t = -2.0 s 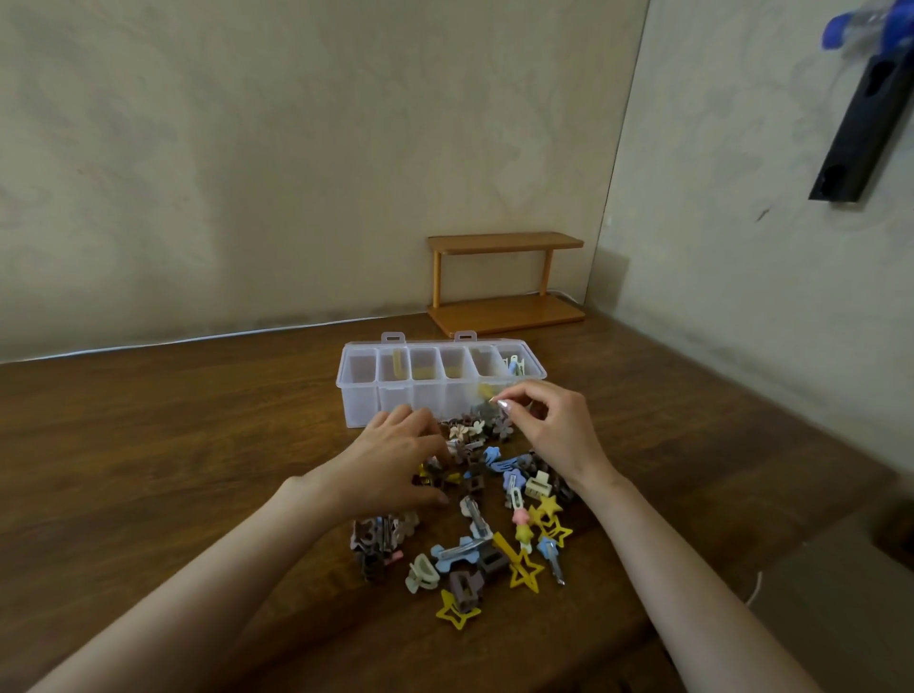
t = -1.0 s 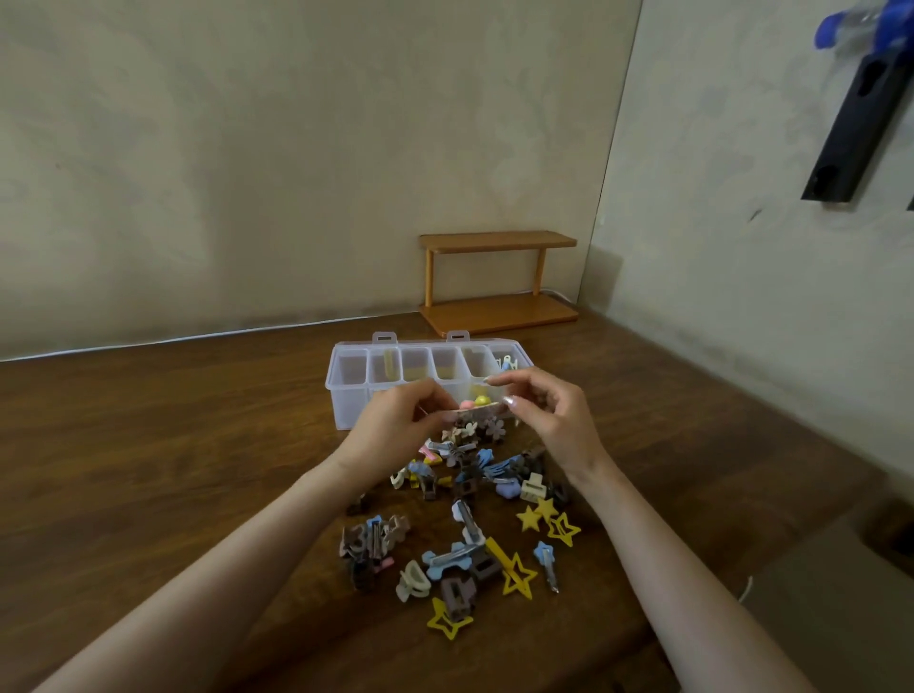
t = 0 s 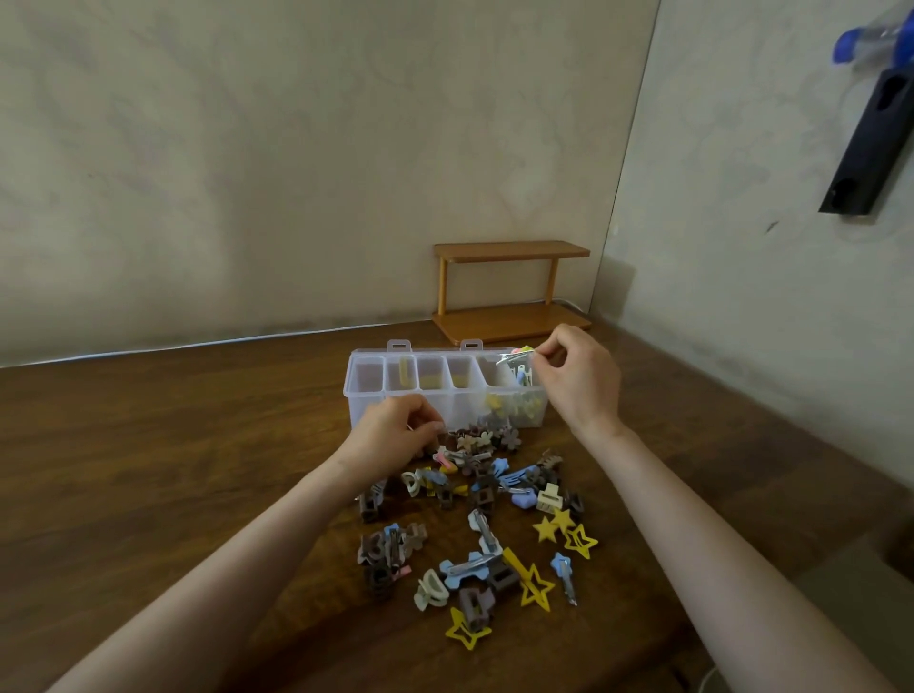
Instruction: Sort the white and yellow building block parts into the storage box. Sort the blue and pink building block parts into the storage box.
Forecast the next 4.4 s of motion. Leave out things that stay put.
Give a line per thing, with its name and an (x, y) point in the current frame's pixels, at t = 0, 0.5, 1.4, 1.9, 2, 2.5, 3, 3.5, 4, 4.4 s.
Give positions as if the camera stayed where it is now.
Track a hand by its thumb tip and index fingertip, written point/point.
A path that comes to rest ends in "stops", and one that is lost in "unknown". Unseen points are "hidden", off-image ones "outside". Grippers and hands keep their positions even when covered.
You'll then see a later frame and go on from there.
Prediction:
yellow star snap clip: (580, 542) (580, 542) (580, 542) (566, 535) (556, 500) (488, 354) (497, 389) stops
long yellow star hair clip: (533, 584) (533, 584) (533, 584) (533, 584) (533, 584) (533, 584) (533, 584) (533, 584) (525, 572) (520, 448)
left hand: (441, 421)/(446, 422) (454, 436)/(456, 437) (561, 530)/(585, 497) (560, 523)/(560, 504) (547, 491)/(543, 479) (473, 342)/(471, 344) (491, 360)/(494, 354) (556, 574)/(545, 535) (534, 570)/(533, 542) (521, 452)/(512, 446)
right hand: (538, 354)/(544, 362) (549, 357)/(550, 365) (566, 407)/(550, 403) (566, 408)/(550, 405) (565, 409)/(550, 407) (562, 412)/(546, 407) (561, 413)/(545, 408) (561, 416)/(544, 414) (561, 417)/(544, 415) (547, 424)/(530, 414)

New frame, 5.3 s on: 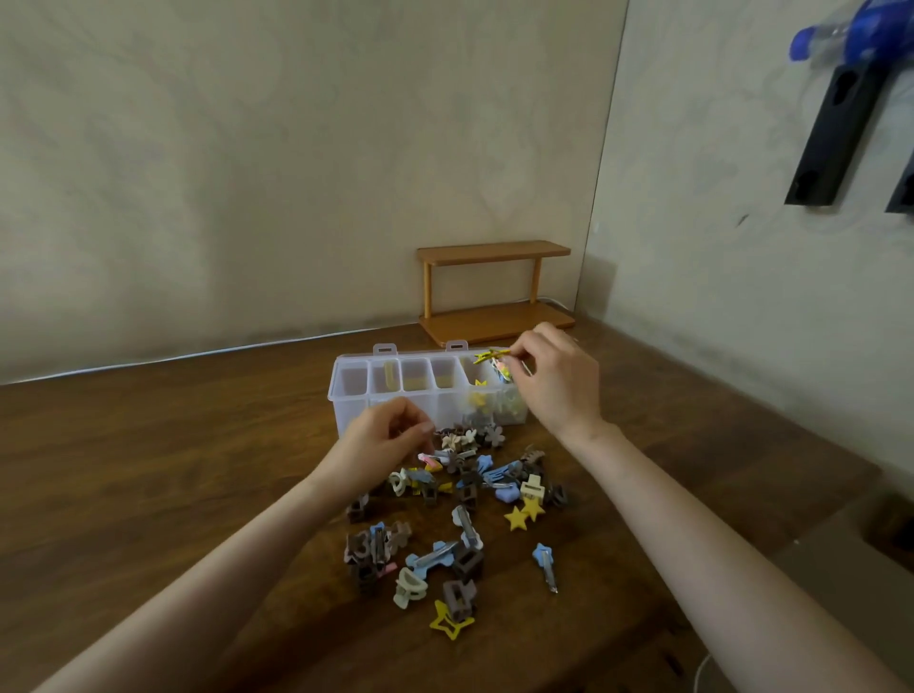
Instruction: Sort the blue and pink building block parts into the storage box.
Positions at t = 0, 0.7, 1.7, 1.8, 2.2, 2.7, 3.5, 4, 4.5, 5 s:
long yellow star hair clip: (491, 354) (479, 390) (479, 390) (479, 390) (479, 390) (479, 390) hidden hidden hidden hidden
yellow star snap clip: (450, 620) (450, 620) (456, 491) (458, 446) (495, 427) (492, 360) (478, 383) stops
light blue hair clip: (498, 473) (498, 473) (498, 473) (498, 473) (498, 473) (498, 473) (498, 473) (466, 470) (477, 442) (502, 366)
left hand: (430, 423)/(435, 429) (456, 502)/(450, 499) (463, 498)/(447, 507) (460, 449)/(454, 461) (492, 412)/(490, 440) (456, 413)/(457, 428) (486, 471)/(481, 458) (468, 476)/(470, 448) (469, 437)/(465, 428) (490, 495)/(495, 463)
right hand: (511, 361)/(518, 364) (522, 398)/(503, 399) (521, 429)/(499, 426) (513, 430)/(494, 414) (509, 424)/(507, 418) (501, 353)/(503, 354) (518, 426)/(506, 426) (497, 439)/(492, 441) (483, 446)/(485, 439) (517, 368)/(523, 369)

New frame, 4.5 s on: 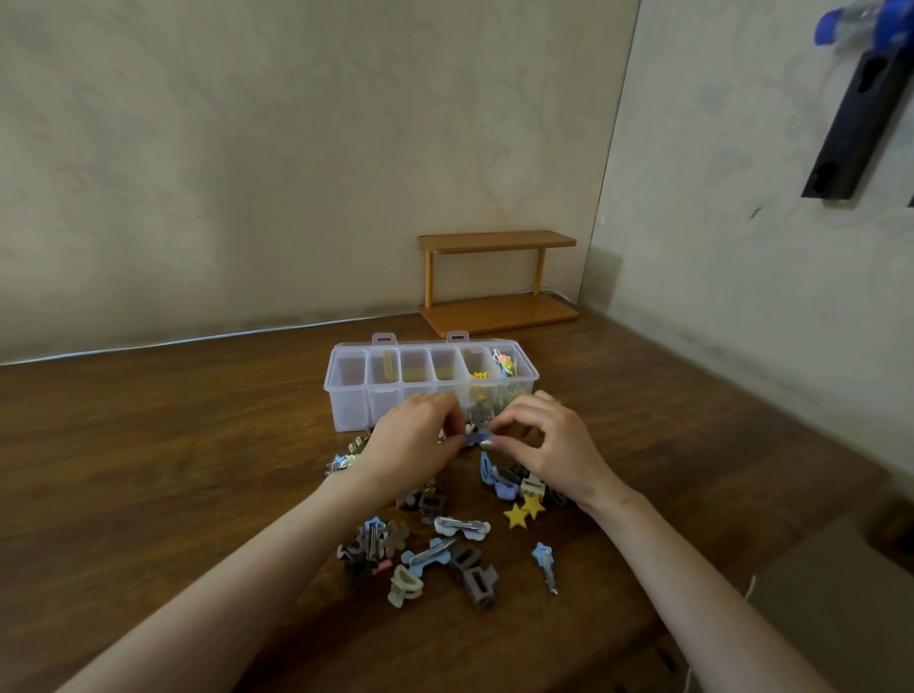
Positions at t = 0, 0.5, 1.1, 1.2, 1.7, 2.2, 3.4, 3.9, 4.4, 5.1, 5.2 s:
light blue hair clip: (477, 437) (504, 359) (474, 400) (474, 400) (474, 400) (474, 400) hidden hidden hidden hidden hidden
blue slotted hair clip: (487, 469) (487, 469) (484, 472) (483, 471) (487, 476) (479, 469) (489, 367) (475, 393) stops
white and silver hair clip: hidden hidden hidden hidden hidden hidden (431, 451) (428, 432) (453, 392) (468, 353) (464, 343)
left hand: (469, 432)/(464, 423) (489, 492)/(495, 458) (491, 479)/(497, 449) (489, 476)/(497, 446) (496, 480)/(485, 451) (470, 464)/(475, 445) (427, 437)/(439, 425) (437, 429)/(435, 413) (440, 392)/(443, 387) (419, 398)/(422, 389) (416, 399)/(425, 390)
right hand: (483, 441)/(486, 434) (520, 362)/(526, 362) (518, 366)/(517, 370) (516, 372)/(514, 374) (513, 375)/(508, 380) (506, 377)/(503, 383) (497, 351)/(497, 346) (490, 382)/(475, 373) (468, 392)/(468, 391) (492, 367)/(499, 373) (492, 353)/(495, 361)

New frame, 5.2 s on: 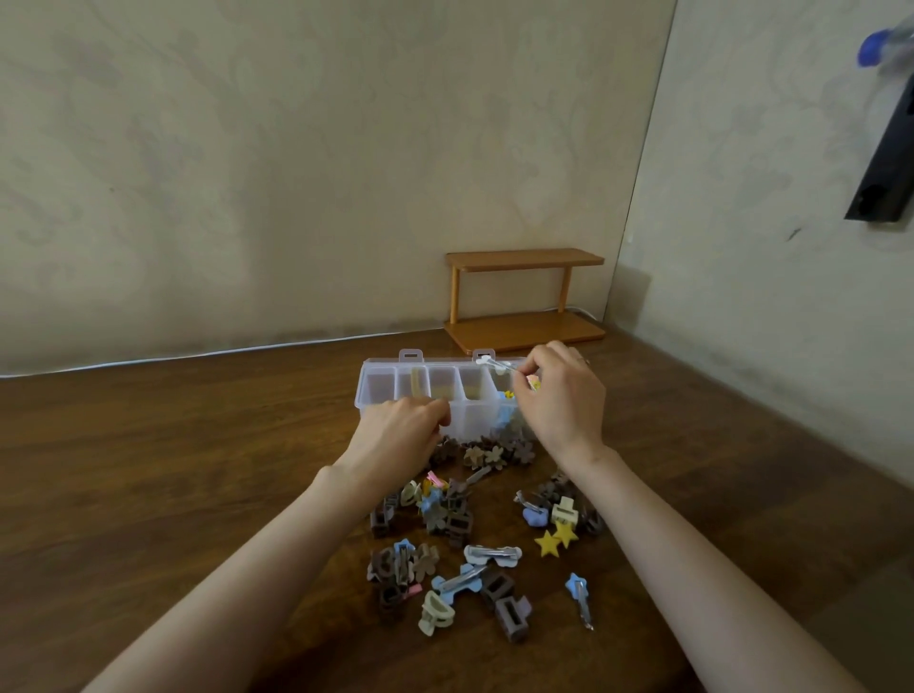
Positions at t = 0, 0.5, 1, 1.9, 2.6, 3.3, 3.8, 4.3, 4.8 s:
small metal hair clip: (478, 476) (473, 474) (482, 451) (497, 411) hidden hidden hidden hidden hidden
lavender blue hair clip: (536, 516) (536, 516) (536, 516) (536, 516) (518, 489) hidden hidden hidden hidden
left hand: (445, 419)/(454, 409) (486, 457)/(468, 442) (475, 435)/(466, 433) (503, 405)/(501, 399) (508, 472)/(513, 465) (475, 355)/(472, 355) (435, 425)/(433, 414) (417, 487)/(423, 471) (417, 486)/(419, 464)
right hand: (522, 374)/(526, 382) (527, 386)/(528, 396) (538, 392)/(537, 402) (542, 391)/(542, 401) (546, 391)/(546, 403) (545, 390)/(544, 402) (524, 401)/(525, 414) (441, 462)/(422, 453) (440, 473)/(428, 464)

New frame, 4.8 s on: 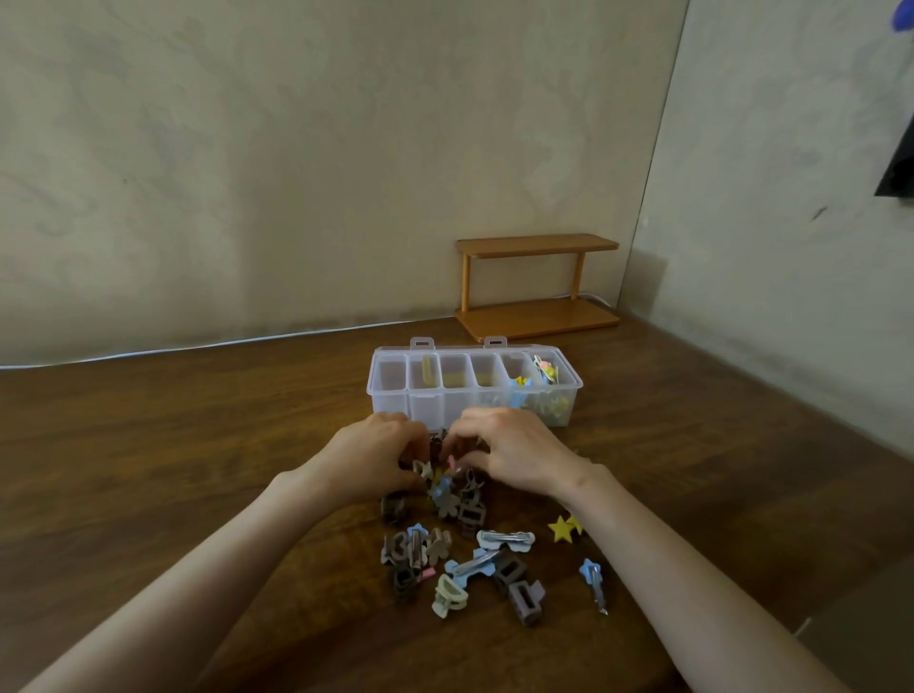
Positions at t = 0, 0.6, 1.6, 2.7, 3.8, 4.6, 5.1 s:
pink and yellow hair clip: (448, 470) (510, 370) hidden hidden hidden hidden hidden
small yellow hair clip: hidden (437, 480) (438, 421) (486, 403) stops
blue double-star hair clip: (441, 489) (441, 489) (441, 489) (441, 489) (441, 489) (439, 426) (496, 359)
left hand: (430, 472)/(432, 450) (444, 485)/(462, 463) (437, 401)/(444, 411) (432, 485)/(411, 447) (441, 472)/(445, 443) (437, 424)/(432, 415) (445, 453)/(450, 438)
right hand: (452, 459)/(440, 451) (510, 364)/(517, 363) (444, 430)/(445, 423) (498, 357)/(495, 361) (454, 419)/(448, 420) (444, 422)/(447, 420) (504, 367)/(506, 368)

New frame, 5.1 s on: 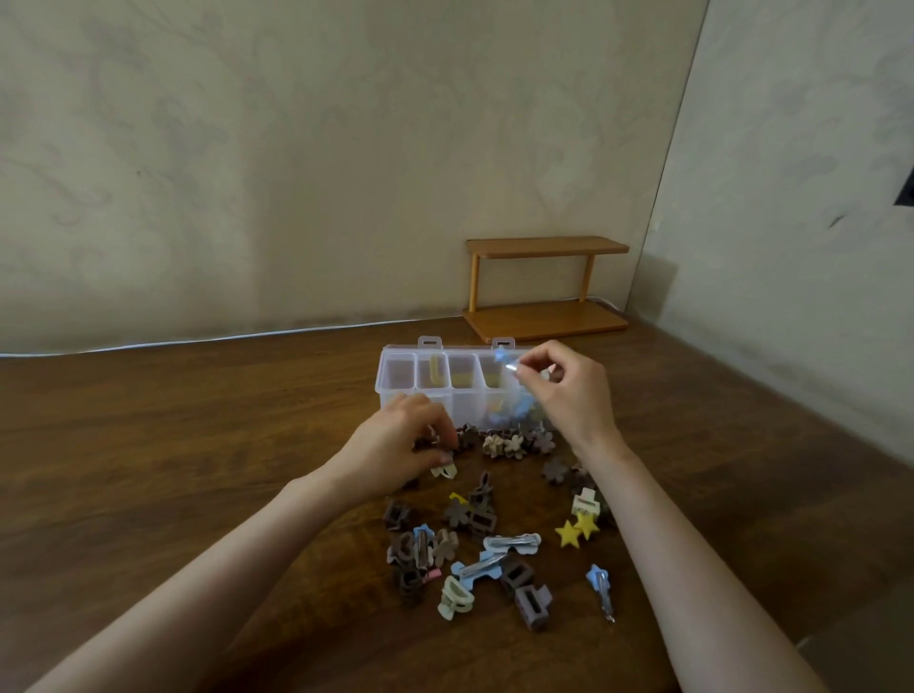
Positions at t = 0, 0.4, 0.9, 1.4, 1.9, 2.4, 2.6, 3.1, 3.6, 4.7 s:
yellow bar hair clip: (458, 499) (458, 499) (459, 467) (459, 426) (489, 370) (495, 406) stops
pale blue and silver star clip: (374, 476) (374, 476) (374, 476) (374, 476) (374, 476) (374, 476) (374, 476) (374, 476) (368, 461) (526, 378)
left hand: (453, 453)/(458, 438) (452, 488)/(461, 467) (461, 494)/(469, 485) (440, 421)/(440, 417) (408, 393)/(407, 391) (405, 391)/(404, 388) (410, 394)/(409, 389) (402, 450)/(389, 431) (377, 456)/(376, 448) (450, 430)/(458, 419)
right hand: (514, 368)/(516, 370) (501, 342)/(511, 351) (514, 373)/(511, 381) (474, 402)/(475, 405) (502, 378)/(504, 384) (497, 350)/(514, 352) (509, 355)/(515, 363) (513, 396)/(512, 405) (505, 409)/(503, 419) (543, 387)/(547, 392)

